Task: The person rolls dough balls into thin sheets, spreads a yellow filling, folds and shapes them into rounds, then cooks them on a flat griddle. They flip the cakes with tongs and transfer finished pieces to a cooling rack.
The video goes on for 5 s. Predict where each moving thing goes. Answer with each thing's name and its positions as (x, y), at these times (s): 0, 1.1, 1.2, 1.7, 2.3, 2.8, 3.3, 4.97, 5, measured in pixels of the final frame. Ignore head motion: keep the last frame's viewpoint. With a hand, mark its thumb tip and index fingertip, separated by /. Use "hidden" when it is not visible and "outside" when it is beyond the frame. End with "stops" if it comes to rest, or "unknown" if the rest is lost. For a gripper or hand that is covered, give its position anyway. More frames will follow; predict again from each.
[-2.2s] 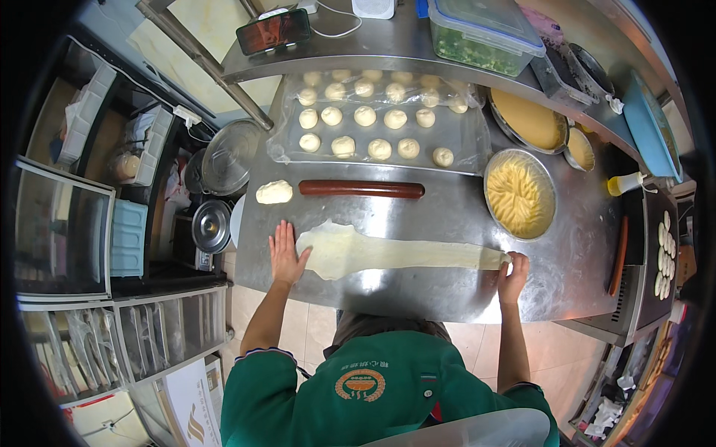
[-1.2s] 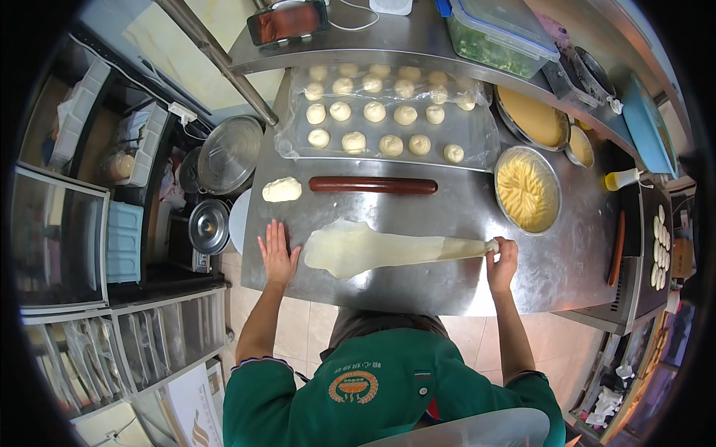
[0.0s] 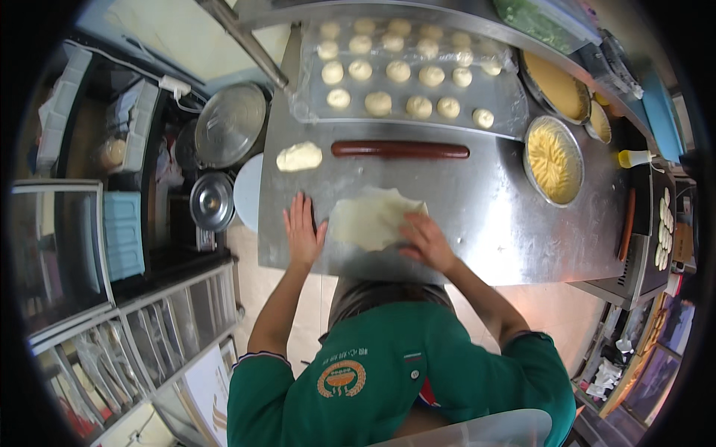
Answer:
pale dough piece: (378, 220) (378, 215) (369, 216) (356, 219) (349, 220) (343, 232) (372, 229) (380, 206) (380, 206)
left hand: (324, 222)/(307, 199) (372, 238)/(366, 202) (366, 238)/(358, 203) (355, 248)/(345, 212) (346, 267)/(340, 232) (353, 236)/(357, 208) (356, 234)/(370, 219) (375, 209)/(370, 199) (376, 208)/(371, 196)
right hand: (404, 247)/(406, 224) (387, 224)/(388, 199) (377, 225)/(376, 207) (364, 222)/(364, 205) (357, 227)/(355, 204) (373, 225)/(367, 210) (390, 218)/(389, 203) (385, 208)/(385, 203) (387, 206)/(387, 201)

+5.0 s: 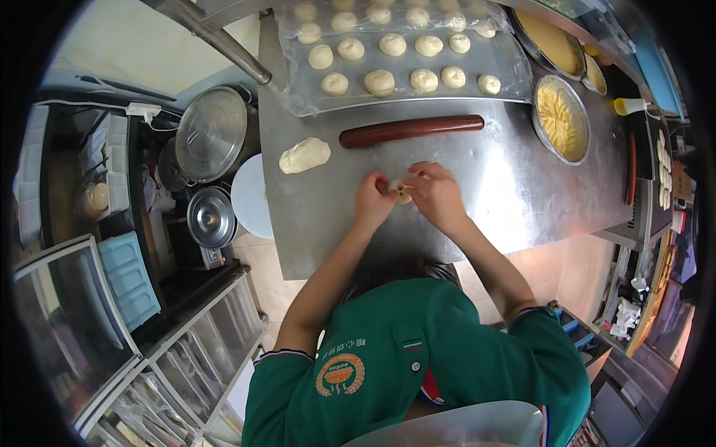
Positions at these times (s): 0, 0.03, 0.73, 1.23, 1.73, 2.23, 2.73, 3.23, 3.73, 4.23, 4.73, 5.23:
pale dough piece: (401, 191) (401, 192) (405, 190) (421, 199) (417, 186) (438, 154) (504, 70) (504, 70) (504, 70) (504, 70) hidden hidden
oblong dough lump: (304, 155) (304, 155) (304, 155) (304, 155) (304, 155) (309, 153) (308, 155) (395, 191) (480, 196) (488, 208) stops
left hand: (394, 195)/(387, 185) (395, 193)/(388, 182) (399, 183)/(399, 168) (419, 208)/(421, 184) (400, 208)/(412, 189) (332, 176)/(317, 147) (314, 157)/(312, 162) (405, 205)/(400, 179) (471, 209)/(476, 184) (587, 258)/(581, 274) (600, 283)/(604, 276) (608, 267)/(607, 260)
right hand: (408, 193)/(407, 189) (410, 191)/(410, 186) (432, 185)/(429, 180) (429, 185)/(418, 179) (417, 210)/(422, 185) (430, 151)/(436, 138) (418, 75)/(418, 49) outside (532, 197)/(547, 168) (553, 287)/(567, 276) (533, 350)/(527, 354) (577, 325)/(573, 326)

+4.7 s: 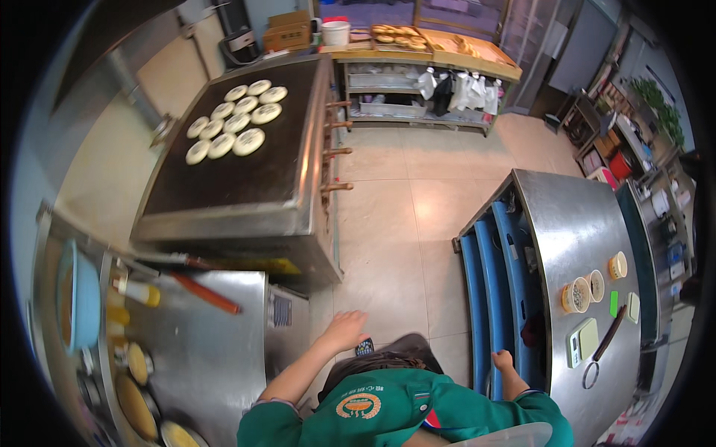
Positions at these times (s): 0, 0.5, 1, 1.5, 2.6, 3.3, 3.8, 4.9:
metal tongs: hidden (505, 62) (505, 62) (505, 62) (422, 52) (323, 63) (250, 86) (263, 81)
left hand: (367, 335)/(363, 314) (377, 236)/(369, 231) (363, 184)/(356, 188) (394, 133)/(386, 135) (436, 125)/(431, 132) (450, 192)/(453, 198) (425, 179)/(430, 184) (380, 204)/(384, 208)
right hand: (489, 353)/(493, 357) (473, 256)/(476, 256) (475, 136)/(477, 135) (503, 77)/(506, 73) (434, 54)/(429, 55) (326, 60)/(329, 67) (252, 84)/(254, 88) (282, 78)/(274, 74)

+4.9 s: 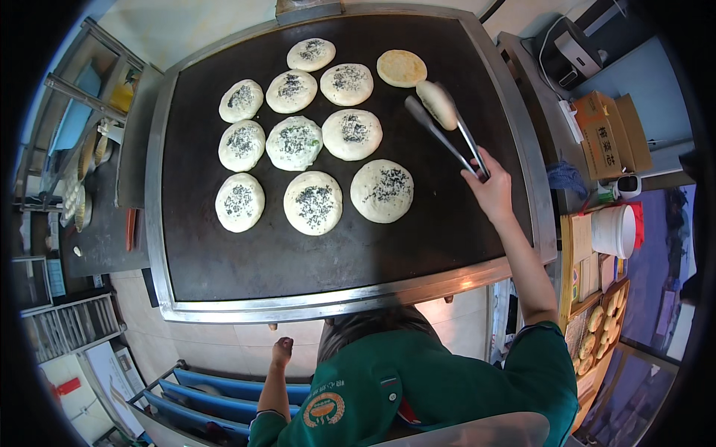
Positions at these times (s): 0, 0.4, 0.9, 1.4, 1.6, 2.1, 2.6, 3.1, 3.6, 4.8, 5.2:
metal tongs: (451, 134) (432, 250) (407, 209) (386, 98) (383, 84) (383, 174) (379, 126) (355, 74) (337, 69) (314, 123) (272, 109)
round sesame cake: (437, 105) (420, 118) stops
round sesame cake: (381, 191) (384, 190) (403, 180) stops
round sesame cake: (347, 84) (347, 84) (347, 84) (347, 72) (360, 54) (349, 76) stops
left hand: (290, 338)/(291, 339) (296, 346)/(294, 347) (287, 342)/(287, 343) (301, 358)/(303, 359) (300, 357)/(302, 357) (291, 338)/(292, 339) (295, 353)/(297, 354) (310, 356)/(311, 356) (304, 346)/(306, 346) (306, 355)/(307, 356) (313, 357)/(313, 358)
right hand: (466, 176)/(475, 153) (449, 269)/(442, 265) (435, 244)/(445, 210) (390, 102)/(389, 106) (402, 117)/(408, 101) (392, 183)/(387, 188) (388, 146)/(388, 141) (349, 65)/(353, 83) (339, 68)/(338, 78) (325, 138)/(330, 125) (275, 107)/(279, 117)

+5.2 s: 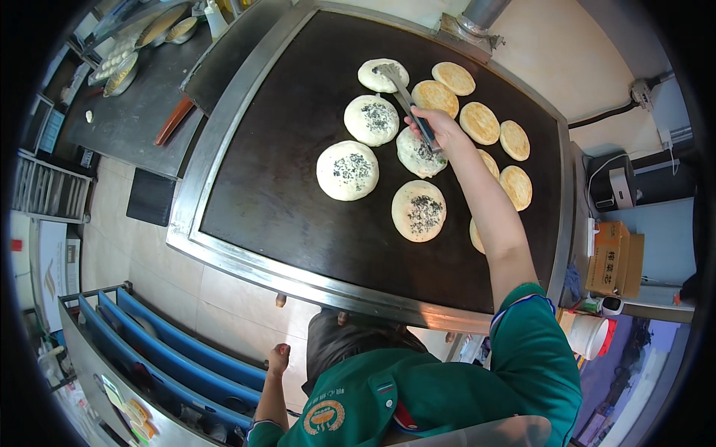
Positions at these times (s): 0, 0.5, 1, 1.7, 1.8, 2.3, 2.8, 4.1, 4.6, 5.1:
metal tongs: (409, 106) (434, 185) (403, 111) (396, 172) (393, 180) (449, 187) (431, 276) (522, 368) (519, 355) (520, 355)
round sesame cake: (371, 120) (371, 120) (397, 80) (375, 105) stops
round sesame cake: (348, 170) (348, 170) (348, 170) (371, 135) (366, 136) (351, 156) stops
left hand: (288, 346)/(286, 347) (291, 346)/(288, 347) (283, 348)/(282, 348) (277, 327)/(275, 325) (278, 332)/(275, 330) (281, 334)/(279, 332) (274, 346)/(271, 345) (303, 321)/(303, 319) (375, 335)/(371, 328) (428, 328)/(425, 323)
right hand: (413, 106)/(410, 116) (447, 194)/(438, 202) (414, 147)/(421, 132) (407, 210)/(406, 195) (413, 219)/(418, 196) (460, 201)/(453, 205) (449, 302)/(444, 286) (506, 380)/(515, 380) (512, 368)/(521, 365) (513, 368)/(520, 364)

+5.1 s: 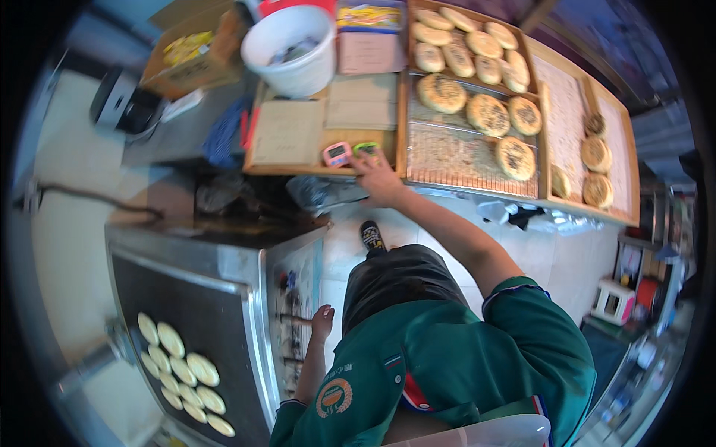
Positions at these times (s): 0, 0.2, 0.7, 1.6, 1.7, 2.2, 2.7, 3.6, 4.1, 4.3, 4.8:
metal tongs: (341, 199) (347, 196) (524, 233) (548, 128) (564, 139) (611, 217) (612, 212) (613, 205) (590, 230) (581, 233) (577, 216)
golden baked flatbread: (545, 98) (545, 98) (545, 98) (548, 96) (568, 103) (624, 188) (621, 185) (596, 157) stops
left hand: (332, 309)/(330, 306) (329, 291)/(328, 287) (362, 223)/(358, 205) (431, 159)/(419, 129) (458, 148)/(457, 119) (594, 153)/(602, 147) (582, 151)/(593, 150) (585, 150)/(588, 149) (573, 169)/(580, 157) (544, 189)/(556, 177) (553, 178)/(564, 170)
right hand: (365, 203)/(362, 183) (373, 209)/(369, 186) (529, 251)/(518, 252) (550, 132)/(542, 132) (565, 145)/(558, 143) (606, 227)/(605, 223) (607, 227)/(608, 225) (610, 222)/(610, 222) (594, 255)/(597, 248) (588, 260)/(584, 255) (583, 216)/(573, 221)

